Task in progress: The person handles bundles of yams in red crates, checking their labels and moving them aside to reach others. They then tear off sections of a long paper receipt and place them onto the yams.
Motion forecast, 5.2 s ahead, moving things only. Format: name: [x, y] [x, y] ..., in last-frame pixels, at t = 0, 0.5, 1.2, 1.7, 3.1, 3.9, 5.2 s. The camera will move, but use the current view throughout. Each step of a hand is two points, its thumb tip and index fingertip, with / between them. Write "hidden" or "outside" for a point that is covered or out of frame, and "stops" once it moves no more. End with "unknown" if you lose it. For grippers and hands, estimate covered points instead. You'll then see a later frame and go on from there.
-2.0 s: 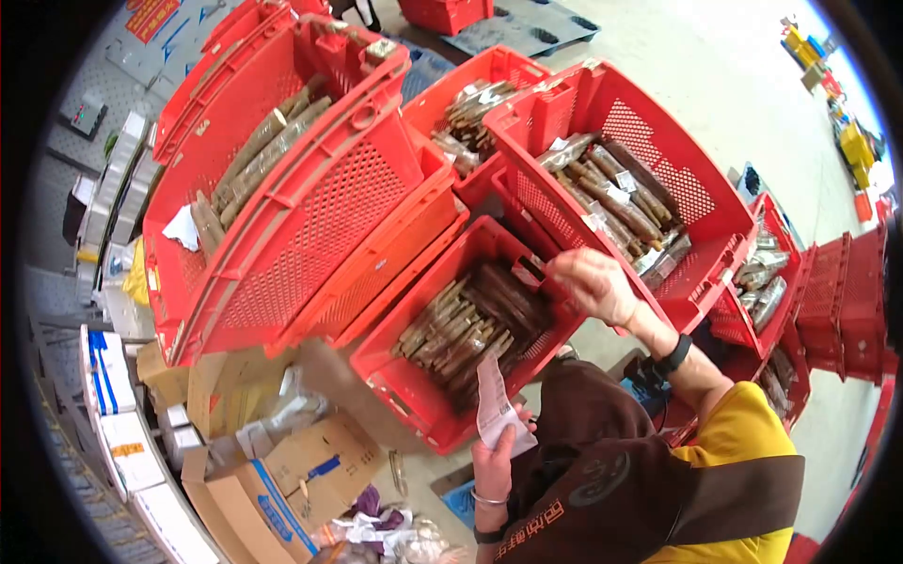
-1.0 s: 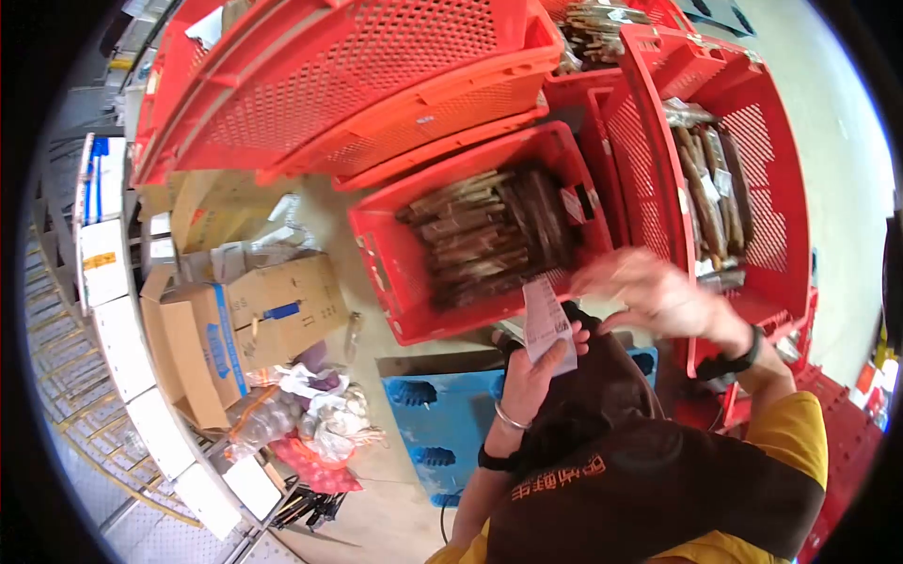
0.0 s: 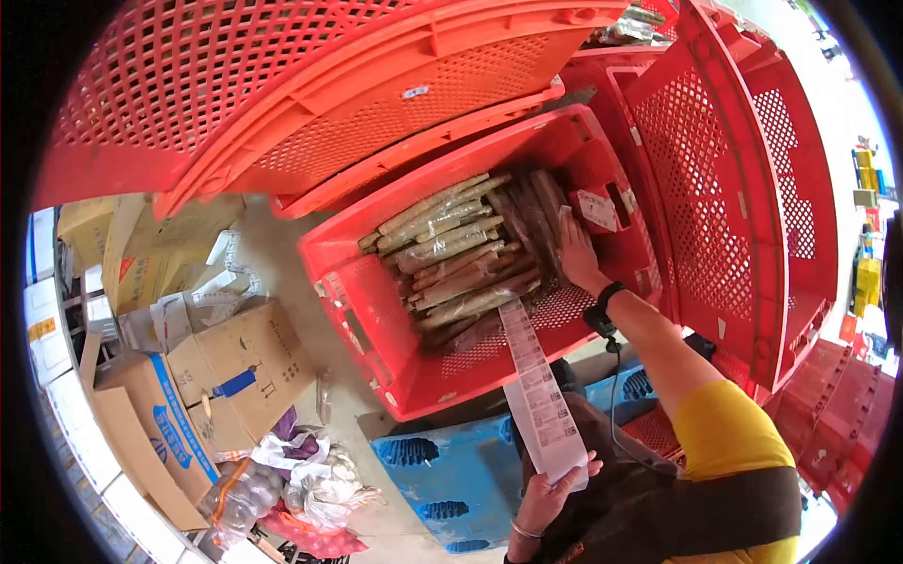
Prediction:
long white label strip: [545, 402] [543, 382] [527, 407] outside [687, 529] [556, 393] [581, 516]
wrapped yam bundle: [553, 219] [554, 223] [535, 225] [720, 350] hidden hidden hidden
wrapped yam bundle: hidden hidden hidden hidden [799, 356] [540, 223] [693, 326]
left hand: [579, 464]/[589, 451] [576, 447]/[579, 429] [540, 468]/[540, 444] outside [700, 535]/[699, 501] [589, 457]/[594, 446] [570, 531]/[593, 488]
right hand: [558, 246]/[565, 215] [560, 205]/[568, 202] [529, 233]/[532, 214] [717, 499]/[806, 359] [724, 531]/[720, 542] [546, 242]/[551, 225] [710, 361]/[745, 276]

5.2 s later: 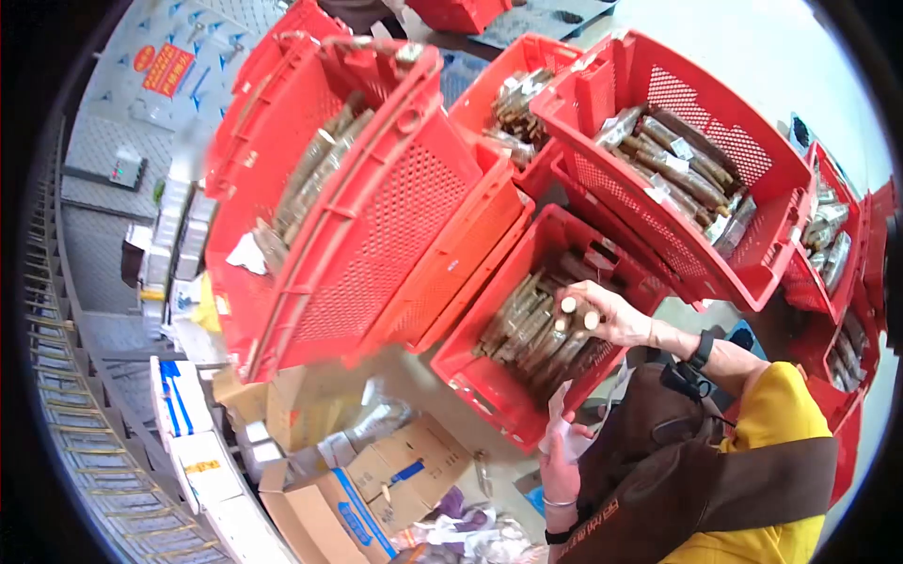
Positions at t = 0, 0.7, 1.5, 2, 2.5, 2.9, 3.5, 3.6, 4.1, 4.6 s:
long white label strip: [563, 427] [583, 420] [585, 383] [592, 393] [594, 387] [591, 391] [586, 399] [587, 401] [599, 425] [647, 342]
wrapped yam bundle: [576, 321] [700, 134] hidden hidden hidden hidden hidden hidden hidden hidden
wrapped yam bundle: hidden hidden [574, 283] [574, 276] [584, 276] [587, 279] [591, 285] [582, 284] [631, 253] [739, 173]
left hand: [554, 432]/[569, 414] [576, 413]/[581, 392] [608, 396]/[616, 382] [618, 423]/[627, 412] [618, 412]/[624, 402] [617, 412]/[621, 400] [613, 415]/[615, 404] [603, 418]/[602, 404] [571, 420]/[596, 408] [621, 356]/[629, 343]
right hand: [577, 333]/[564, 294] [732, 144]/[708, 117] [619, 395]/[595, 386] [573, 286]/[569, 282] [587, 283]/[590, 275] [593, 286]/[599, 282] [591, 290]/[589, 287] [582, 289]/[579, 286] [664, 304]/[641, 251] [743, 167]/[741, 164]

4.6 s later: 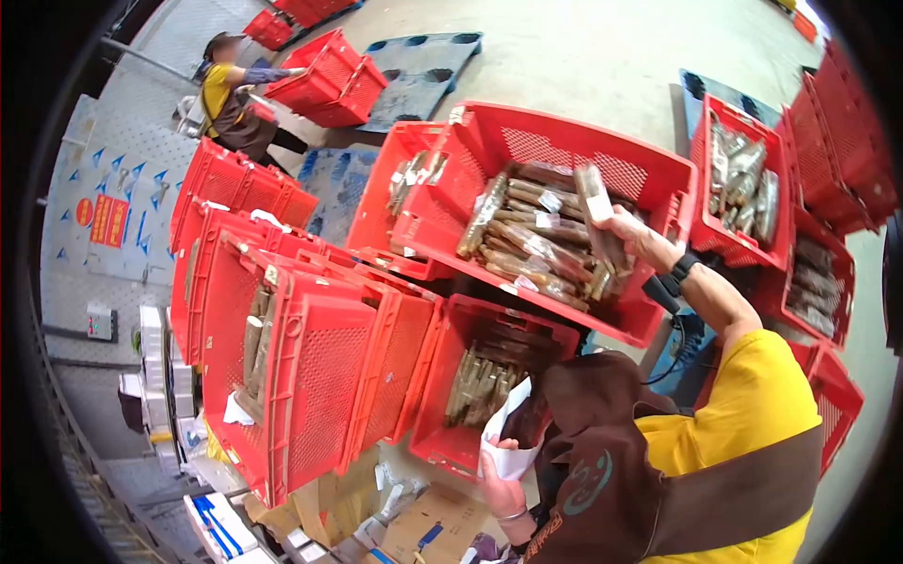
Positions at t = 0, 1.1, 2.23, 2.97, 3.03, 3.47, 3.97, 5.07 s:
long white label strip: [505, 434] [483, 434] [547, 470] [535, 485] [535, 486] [536, 480] [533, 488] [474, 551]
wrapped yam bundle: hidden hidden [505, 423] [512, 418] [509, 418] [513, 422] [514, 425] [460, 498]
left hand: [478, 455]/[494, 437] [489, 445]/[486, 428] [564, 478]/[561, 466] [540, 497]/[545, 483] [542, 498]/[548, 483] [542, 495]/[548, 482] [543, 500]/[549, 489] [466, 553]/[471, 538]
right hand: [592, 219]/[593, 212] [445, 285]/[443, 280] [507, 401]/[502, 406] [523, 411]/[512, 406] [524, 413]/[512, 405] [522, 418]/[523, 408] [531, 420]/[525, 413] [447, 479]/[427, 467]

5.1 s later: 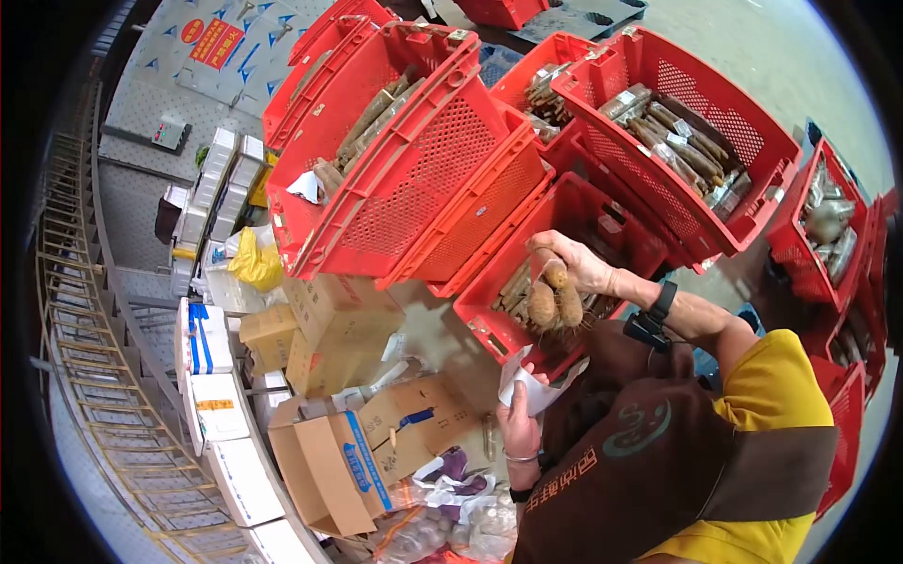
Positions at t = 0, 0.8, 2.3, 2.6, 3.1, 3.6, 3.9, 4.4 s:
long white label strip: [525, 385] [560, 362] [591, 294] [602, 352] [590, 362] [589, 353] [584, 360] [564, 367]
wrapped yam bundle: [553, 293] [575, 157] hidden hidden hidden hidden hidden hidden
wrapped yam bundle: hidden hidden [560, 308] [560, 308] [560, 308] [563, 317] [567, 327] [526, 291]
left hand: [516, 383]/[528, 366] [528, 351]/[538, 336] [618, 306]/[627, 297] [620, 363]/[630, 353] [610, 362]/[614, 352] [603, 359]/[604, 349] [599, 361]/[601, 352] [559, 375]/[555, 363]
right hand: [542, 273]/[531, 246] [569, 124]/[547, 146] [622, 298]/[613, 302] [559, 297]/[555, 299] [558, 310]/[540, 309] [558, 318]/[550, 313] [565, 323]/[552, 313] [538, 305]/[523, 284]

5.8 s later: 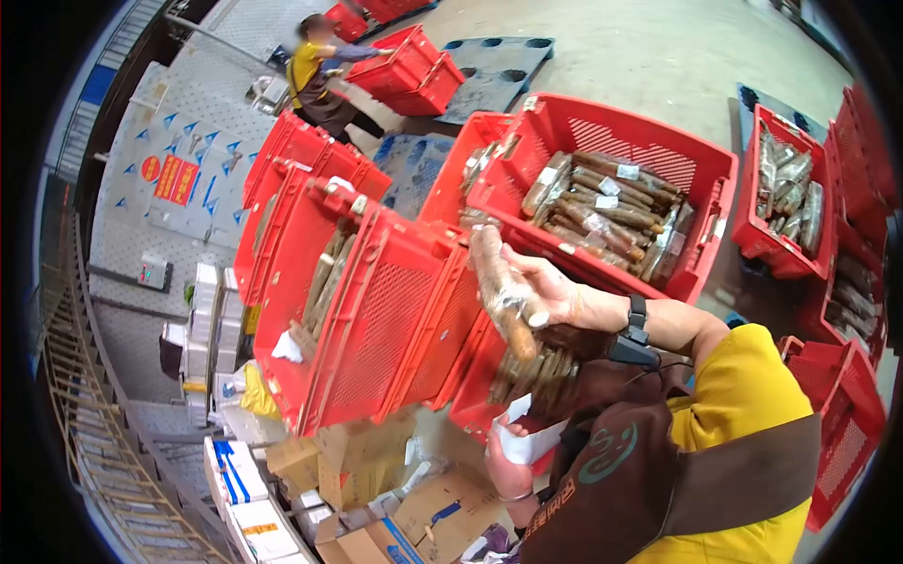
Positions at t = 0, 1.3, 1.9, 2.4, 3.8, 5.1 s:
long white label strip: [525, 437] [500, 439] [573, 448] [577, 438] [513, 499] [499, 503]
wrapped yam bundle: [524, 376] [524, 376] [524, 376] [523, 381] [480, 397] [496, 390]
left hand: [485, 434]/[504, 418] [527, 457]/[537, 445] [587, 457]/[594, 445] [591, 446]/[593, 434] [491, 498]/[505, 479] [469, 502]/[485, 485]
right hand: [508, 247]/[487, 266] [534, 455]/[520, 451] [522, 382]/[515, 385] [526, 378]/[519, 368] [494, 429]/[472, 399] [497, 373]/[471, 386]

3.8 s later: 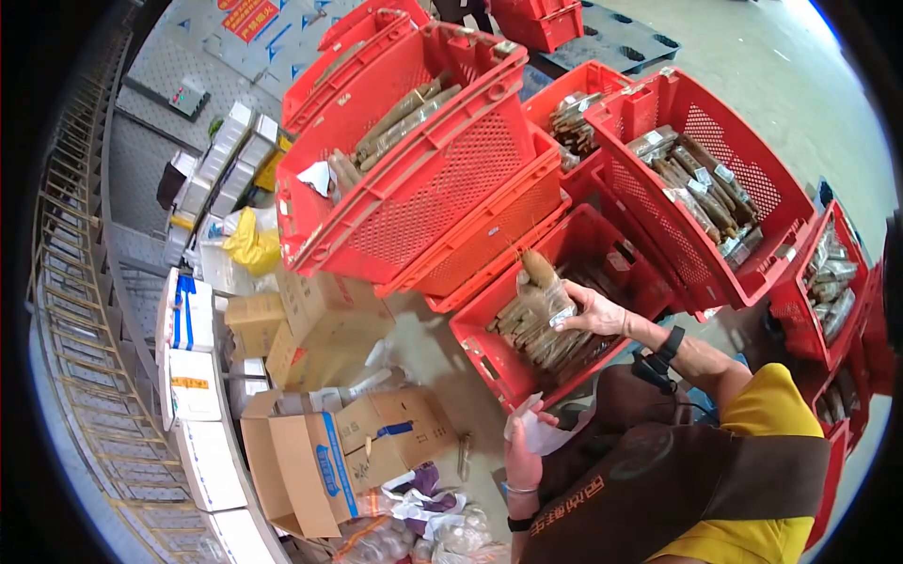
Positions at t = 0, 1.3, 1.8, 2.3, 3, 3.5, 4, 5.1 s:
long white label strip: [542, 429] [527, 428] [562, 367] [627, 297] [586, 388] [588, 404] [596, 391] [537, 395]
wrapped yam bundle: [547, 293] [588, 287] [718, 179] [702, 171] hidden hidden hidden hidden
wrapped yam bundle: [548, 336] [548, 336] [548, 336] [548, 336] [548, 336] [548, 336] [547, 335] [567, 269]
left hand: [519, 418]/[538, 401] [494, 414]/[517, 400] [532, 364]/[542, 349] [623, 304]/[625, 299] [604, 398]/[616, 390] [607, 415]/[615, 408] [612, 400]/[618, 391] [533, 393]/[550, 380]
right hand: [557, 332]/[543, 290] [608, 259]/[569, 265] [718, 172]/[705, 178] [705, 184]/[711, 186] [604, 377]/[599, 380] [547, 324]/[538, 325] [551, 335]/[542, 326] [555, 315]/[551, 260]

